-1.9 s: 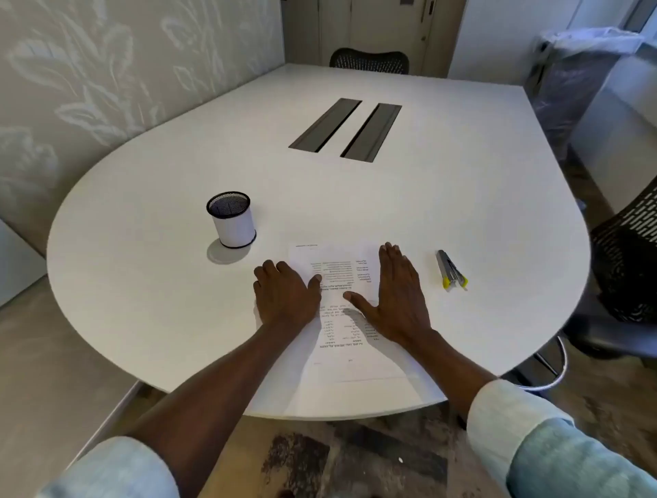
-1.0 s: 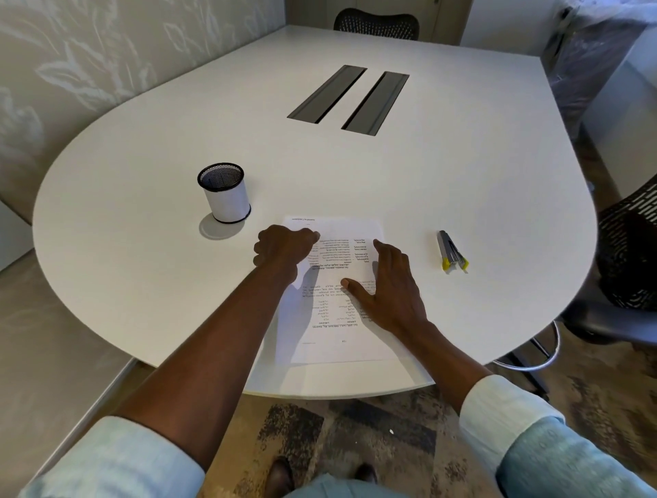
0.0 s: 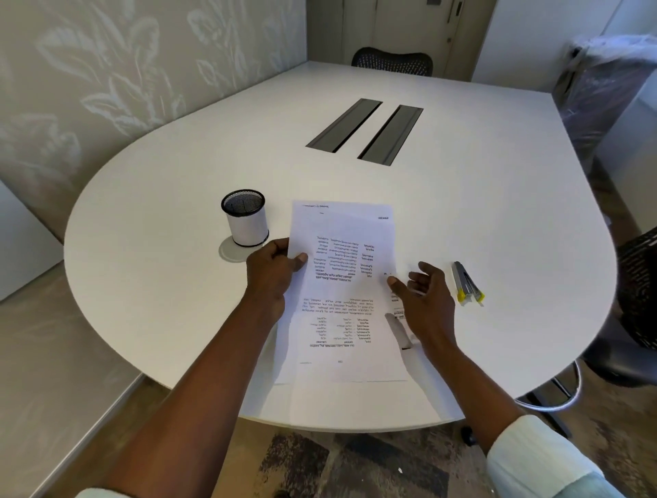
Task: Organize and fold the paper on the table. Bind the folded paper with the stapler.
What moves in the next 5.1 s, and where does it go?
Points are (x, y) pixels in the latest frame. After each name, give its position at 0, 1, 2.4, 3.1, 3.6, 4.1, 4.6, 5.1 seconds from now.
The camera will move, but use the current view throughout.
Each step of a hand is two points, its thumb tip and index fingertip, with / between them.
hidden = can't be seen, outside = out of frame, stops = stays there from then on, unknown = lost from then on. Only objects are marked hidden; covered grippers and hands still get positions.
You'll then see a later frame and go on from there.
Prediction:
stack of printed paper sheets: (342, 287) (415, 172) (389, 332) (376, 362) stops
silver and yellow stapler: (466, 282) (466, 282) (466, 282) (462, 271) (399, 260) (353, 266) (350, 274) (347, 276)
left hand: (307, 261)/(302, 246) (309, 198)/(350, 228) (340, 298)/(317, 277) (341, 299)/(316, 277) (338, 296)/(317, 268) (342, 298)/(316, 267) stops
right hand: (391, 278)/(417, 265) (458, 163)/(444, 155) (345, 353)/(347, 341) (454, 276)/(469, 266) (400, 251)/(391, 247) (344, 269)/(343, 262) (341, 278)/(339, 266) (339, 277)/(337, 265)

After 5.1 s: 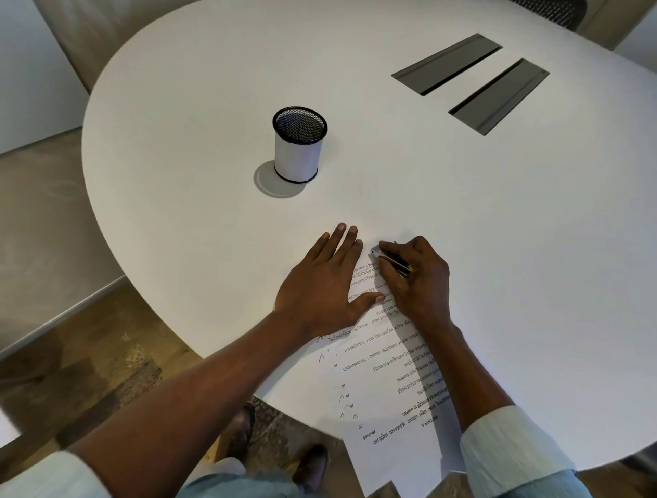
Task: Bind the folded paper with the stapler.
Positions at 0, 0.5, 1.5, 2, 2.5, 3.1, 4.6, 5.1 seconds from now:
silver and yellow stapler: (393, 261) (396, 253) (412, 249) (395, 258) (390, 258) (394, 258) (388, 256) (399, 256)
right hand: (382, 258)/(385, 242) (384, 247)/(387, 235) (397, 238)/(399, 234) (381, 258)/(386, 247) (381, 256)/(385, 246) (380, 257)/(385, 245) (381, 258)/(379, 240) (384, 247)/(390, 241)

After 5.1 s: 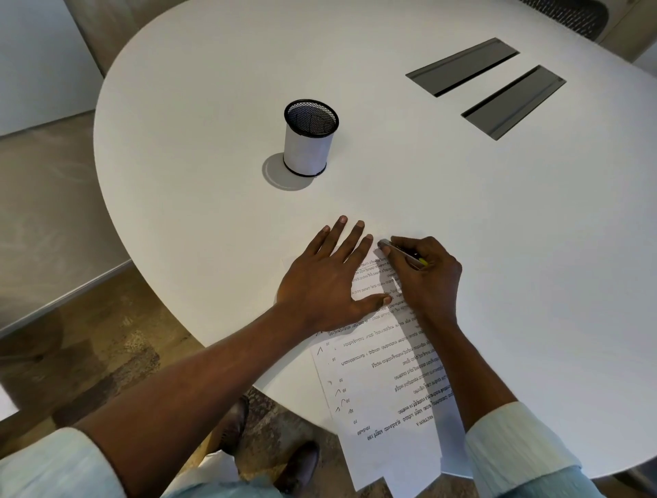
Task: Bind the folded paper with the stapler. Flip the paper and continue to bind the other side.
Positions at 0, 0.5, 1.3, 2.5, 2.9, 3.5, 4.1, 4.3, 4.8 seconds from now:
stack of printed paper sheets: (380, 352) (380, 352) (380, 352) (380, 356) (380, 350) (398, 326) (516, 297) (654, 307) (442, 306)
silver and yellow stapler: (403, 254) (422, 262) (456, 277) (458, 341) (470, 347) (524, 300) (612, 266) outside (435, 327)
left hand: (387, 292)/(368, 230) (388, 292)/(368, 229) (388, 294)/(356, 232) (407, 276)/(359, 233) (410, 252)/(368, 232) (404, 235)/(400, 215) (438, 170)/(417, 148) (461, 135)/(445, 178) (363, 267)/(353, 271)
right hand: (389, 244)/(395, 239) (397, 239)/(397, 236) (450, 267)/(454, 259) (448, 330)/(453, 322) (462, 333)/(465, 324) (487, 291)/(500, 277) (569, 255)/(589, 251) outside (407, 341)/(422, 331)

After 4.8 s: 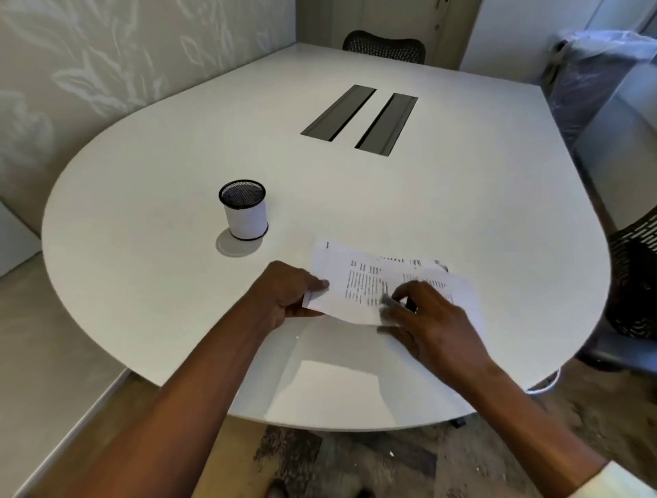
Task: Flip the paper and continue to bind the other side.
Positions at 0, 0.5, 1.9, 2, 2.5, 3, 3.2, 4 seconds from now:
stack of printed paper sheets: (395, 287) (408, 308) stops
silver and yellow stapler: (398, 306) (369, 320) (356, 318) stops
left hand: (329, 288)/(322, 293) (323, 309)/(326, 309) (331, 318)/(322, 312) (331, 318)/(322, 311) (329, 320)/(321, 312) (331, 313)/(328, 323) (329, 313)/(328, 325) (329, 314)/(325, 329)
right hand: (384, 326)/(391, 313) (356, 320)/(354, 312) (346, 321)/(347, 310) (347, 321)/(347, 310) (345, 320)/(346, 308) (341, 324)/(344, 305) stops

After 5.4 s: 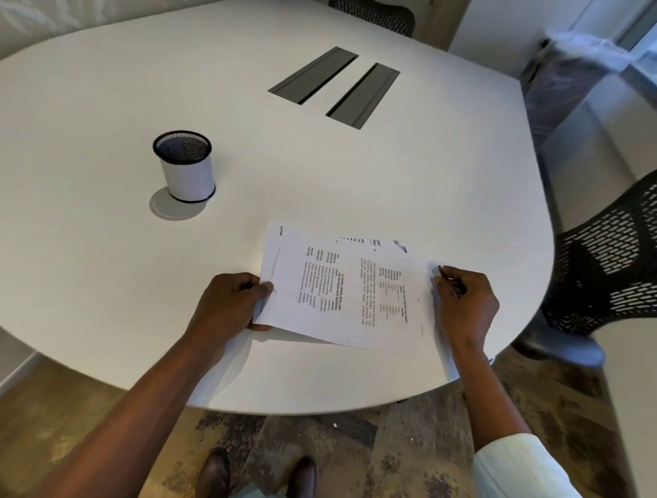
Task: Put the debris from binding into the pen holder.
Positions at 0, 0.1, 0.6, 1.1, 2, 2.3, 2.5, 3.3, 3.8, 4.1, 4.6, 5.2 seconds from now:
stack of printed paper sheets: (351, 291) (353, 291) (348, 291) (357, 292) (347, 286) (347, 289) (348, 289) (356, 291) (310, 290) (298, 289) (300, 286) (321, 277)
silver and yellow stapler: (450, 280) (452, 281) (446, 283) (455, 295) stops
left hand: (271, 287)/(264, 304) (270, 286)/(265, 304) (266, 285)/(260, 302) (272, 286)/(264, 305) (268, 285)/(262, 303) (270, 285)/(261, 303) (268, 285)/(266, 304) (264, 288)/(251, 307) (252, 286)/(251, 301) (235, 290)/(233, 305) (234, 290)/(230, 302) (232, 251)/(225, 263)
right hand: (441, 278)/(444, 269) (443, 281)/(447, 271) (434, 282)/(447, 266) (274, 285)/(283, 293) (279, 295)/(280, 294) (279, 295)/(280, 294) (279, 296)/(280, 294) (273, 260)/(274, 257) (208, 131)/(208, 136) (191, 130)/(189, 133) (196, 134)/(200, 135) (316, 234)/(317, 216)

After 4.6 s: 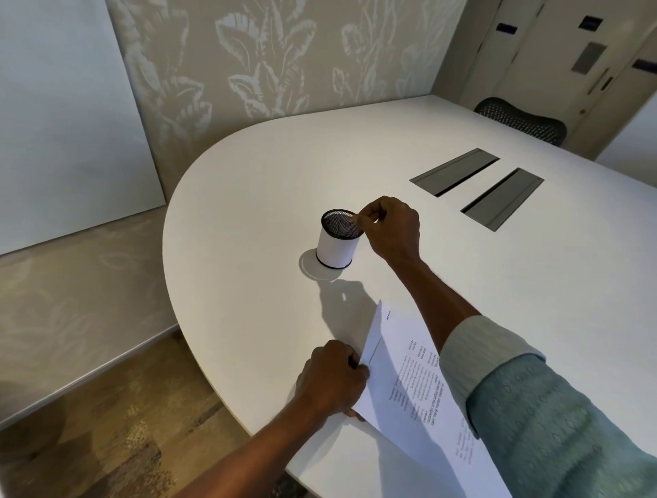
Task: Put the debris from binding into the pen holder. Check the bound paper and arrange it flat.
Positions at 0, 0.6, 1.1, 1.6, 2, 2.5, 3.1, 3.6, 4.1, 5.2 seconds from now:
stack of printed paper sheets: (421, 390) (440, 386) (461, 330) (516, 269) (499, 305) (489, 311) (485, 307) (484, 313) stops
left hand: (354, 368)/(348, 379) (362, 328)/(355, 339) (420, 293)/(398, 304) (446, 256)/(442, 256) (431, 288)/(421, 293) (415, 301)/(410, 304) (405, 310)/(399, 317) (406, 315)/(403, 325) (408, 313)/(406, 321) (403, 316)/(397, 323)
right hand: (360, 219)/(363, 221) (442, 335)/(446, 317) (513, 319)/(524, 311) (582, 299)/(607, 286) (530, 342)/(545, 328) (514, 352)/(532, 337) (508, 363)/(523, 347) (514, 366)/(525, 356) (508, 367)/(528, 355) (514, 364)/(531, 347)

